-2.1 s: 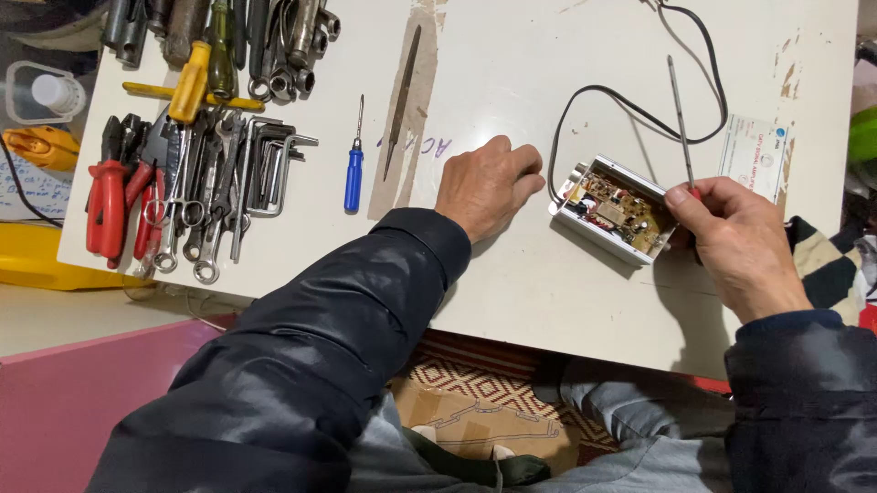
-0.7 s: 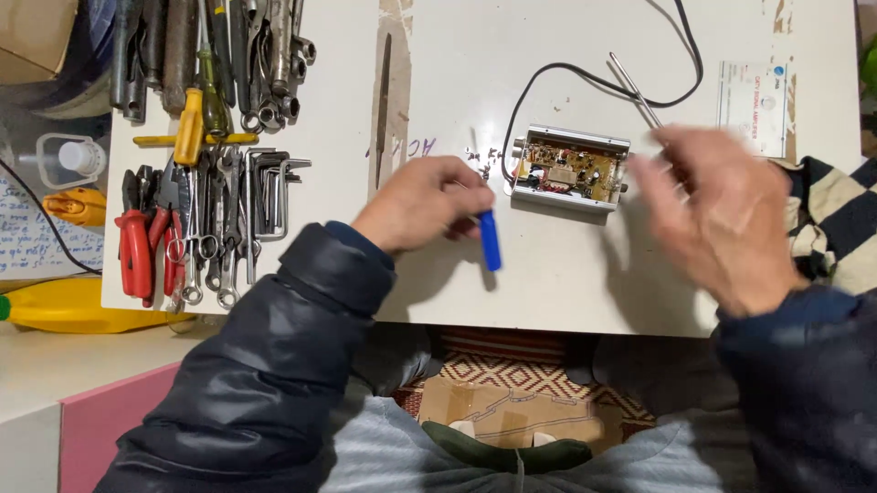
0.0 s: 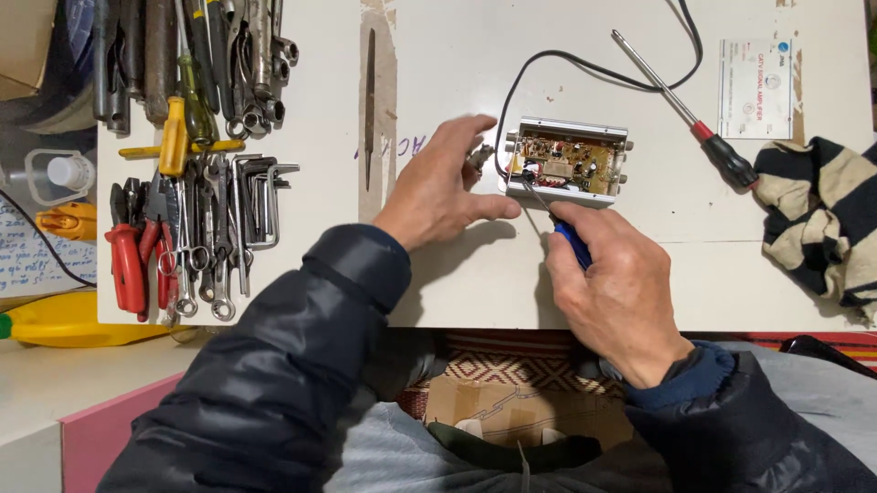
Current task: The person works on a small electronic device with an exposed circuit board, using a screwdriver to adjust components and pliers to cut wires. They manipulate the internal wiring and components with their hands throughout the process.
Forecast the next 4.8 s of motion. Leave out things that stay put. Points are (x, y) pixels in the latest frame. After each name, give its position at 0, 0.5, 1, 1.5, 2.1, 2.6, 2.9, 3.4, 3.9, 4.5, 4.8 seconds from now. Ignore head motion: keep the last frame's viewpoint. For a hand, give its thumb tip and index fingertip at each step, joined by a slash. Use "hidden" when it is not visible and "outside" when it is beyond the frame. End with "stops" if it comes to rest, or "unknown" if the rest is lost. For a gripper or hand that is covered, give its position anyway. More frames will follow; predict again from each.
left hand: (519, 213)/(491, 121) (519, 218)/(532, 111) (520, 219)/(533, 115) (527, 217)/(533, 113) stops
right hand: (558, 241)/(556, 206) (564, 245)/(550, 212) (554, 235)/(551, 209) (549, 237)/(546, 214) (550, 239)/(546, 214) (545, 233)/(542, 220) (544, 232)/(540, 222) (543, 231)/(543, 212) (556, 230)/(555, 208) (552, 227)/(547, 208) (556, 221)/(545, 209)

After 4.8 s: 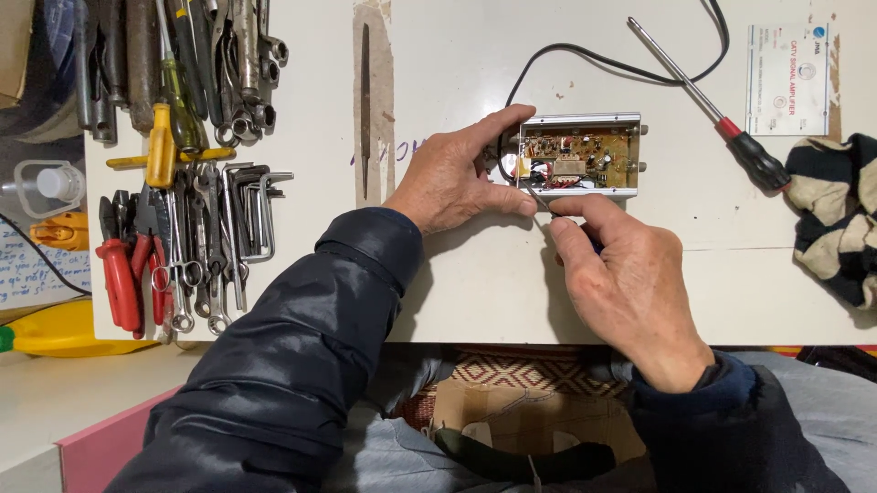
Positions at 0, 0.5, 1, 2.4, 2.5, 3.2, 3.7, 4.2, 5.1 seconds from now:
open metal amplifier with circuit board and cord: (578, 155) (577, 154) (573, 156) (570, 162) (570, 162) (573, 162) (571, 161) (570, 157) (557, 153)
small blue-handled screwdriver: (565, 220) (553, 225) (546, 230) (652, 201) (661, 198) (632, 219) (620, 225) stops
left hand: (533, 223)/(530, 111) (533, 223)/(530, 109) (529, 222)/(521, 116) (498, 143)/(503, 148) (498, 143)/(500, 148) (500, 141)/(502, 146) (501, 140)/(505, 141) (501, 137)/(505, 136) (494, 131)/(493, 137)
right hand: (563, 226)/(551, 213) (556, 233)/(550, 213) (565, 236)/(559, 210) (646, 204)/(656, 176) (649, 209)/(663, 178) (621, 220)/(642, 186) (605, 225)/(651, 183) (661, 219)/(704, 158) (605, 167)/(634, 153)

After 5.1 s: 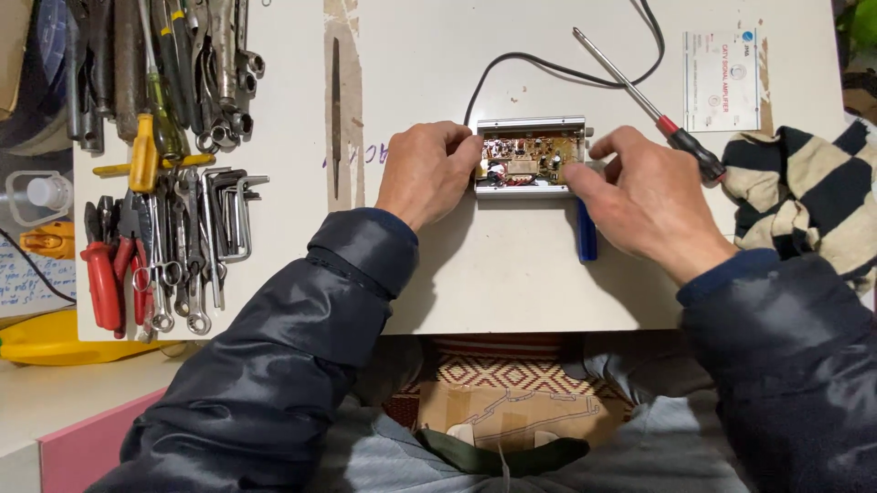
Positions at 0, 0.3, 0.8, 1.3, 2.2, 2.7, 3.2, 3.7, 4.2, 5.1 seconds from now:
open metal amplifier with circuit board and cord: (530, 159) (527, 161) (536, 152) (530, 163) (528, 168) (526, 207) (470, 260) (475, 265) (484, 266) (501, 245)
small blue-handled screwdriver: (585, 212) (585, 212) (585, 212) (585, 212) (618, 187) (440, 172) stops
bunch of small screws: hidden hidden hidden hidden hidden (434, 173) (434, 173) (434, 173) (434, 173) (404, 164)
left hand: (473, 140)/(472, 147) (471, 148)/(469, 148) (471, 142)/(476, 145) (472, 159)/(472, 162) (479, 164)/(465, 160) (471, 204)/(468, 191) (415, 257)/(410, 252) (422, 261)/(421, 248) (386, 213)/(360, 162) (434, 168)/(393, 115)
right hand: (572, 169)/(598, 158) (578, 172)/(586, 170) (598, 158)/(606, 167) (579, 181)/(583, 167) (610, 209)/(621, 184) (591, 249)/(592, 130) (526, 317)/(508, 210) (525, 330)/(491, 203) (525, 307)/(480, 217) (541, 297)/(511, 201)

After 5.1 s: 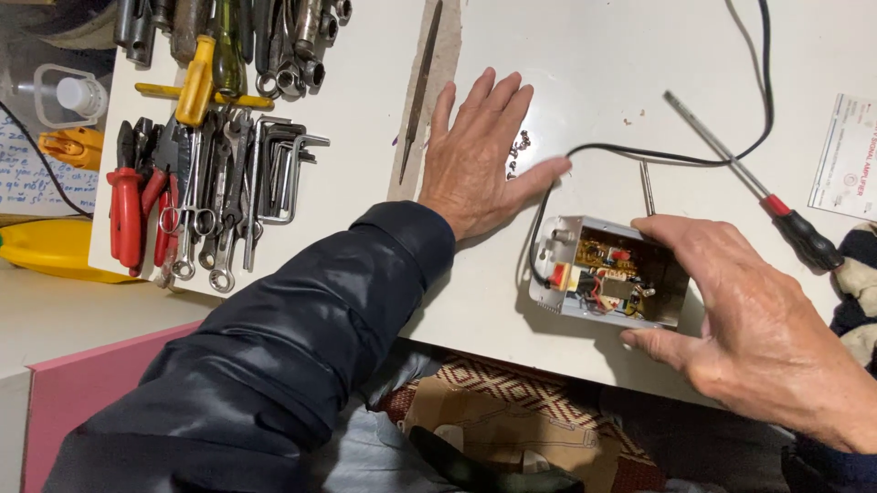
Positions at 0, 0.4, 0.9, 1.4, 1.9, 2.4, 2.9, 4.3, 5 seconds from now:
open metal amplifier with circuit board and cord: (614, 273) (613, 276) (576, 274) (565, 271) (555, 257) (569, 242) (583, 255) (611, 231) (620, 229)
bunch of small screws: (518, 148) (515, 152) (515, 122) (507, 126) stops
left hand: (563, 165)/(528, 90) (546, 182)/(529, 89) (536, 126)/(507, 54) (461, 66)/(466, 50) (478, 194)/(478, 175) (482, 223)/(502, 215) (495, 227)/(514, 213) (494, 197)/(507, 162) (504, 206)/(521, 164)
right hand: (645, 343)/(643, 229) (644, 338)/(632, 231) (604, 333)/(595, 223) (591, 321)/(580, 223) (586, 318)/(570, 205) (575, 306)/(594, 184) (590, 323)/(613, 194) (608, 307)/(667, 179) (619, 306)/(685, 172)

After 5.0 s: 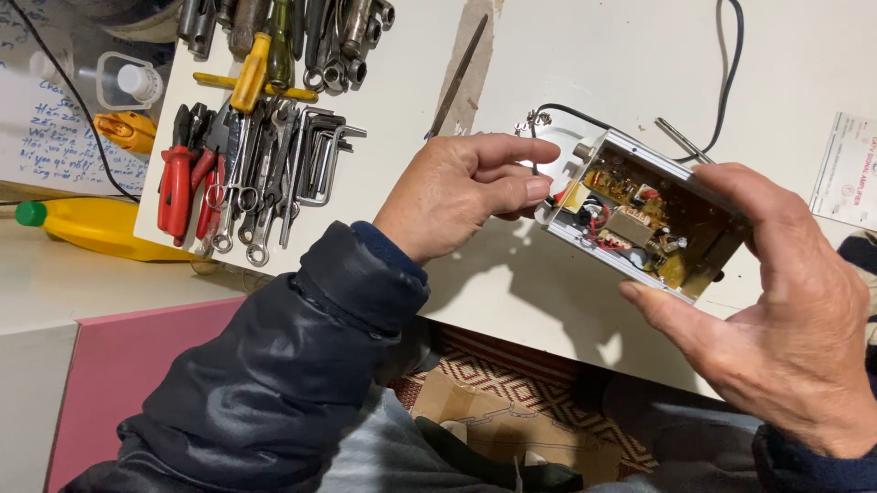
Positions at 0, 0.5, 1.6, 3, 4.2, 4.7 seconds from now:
left hand: (538, 191)/(555, 156) (541, 201)/(546, 199) (542, 192)/(553, 191) (552, 201)/(551, 201) (572, 202)/(560, 184) (591, 220)/(576, 218)
right hand: (640, 290)/(711, 163) (647, 292)/(719, 164) (649, 286)/(724, 161) (653, 291)/(722, 166) (646, 276)/(709, 166) (649, 267)/(703, 170)

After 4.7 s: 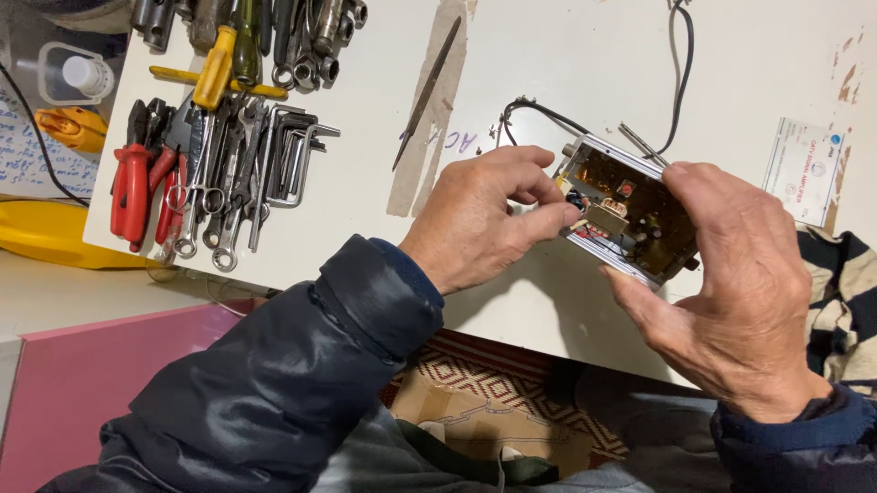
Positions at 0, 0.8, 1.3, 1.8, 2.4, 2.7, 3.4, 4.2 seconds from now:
open metal amplifier with circuit board and cord: (628, 210) (636, 208) (644, 206) (660, 196) (655, 195) stops
left hand: (564, 220)/(550, 217) (566, 223)/(553, 232) (567, 231)/(575, 234) (587, 275)/(618, 212) (564, 228)/(590, 203) (577, 219)/(576, 207) (569, 225)/(579, 221) (563, 207)/(556, 222)
right hand: (619, 265)/(669, 171) (627, 262)/(674, 170) (634, 259)/(689, 169) (647, 255)/(723, 158) (636, 252)/(716, 158) (641, 253)/(709, 159) (645, 258)/(706, 165) (637, 258)/(718, 160)

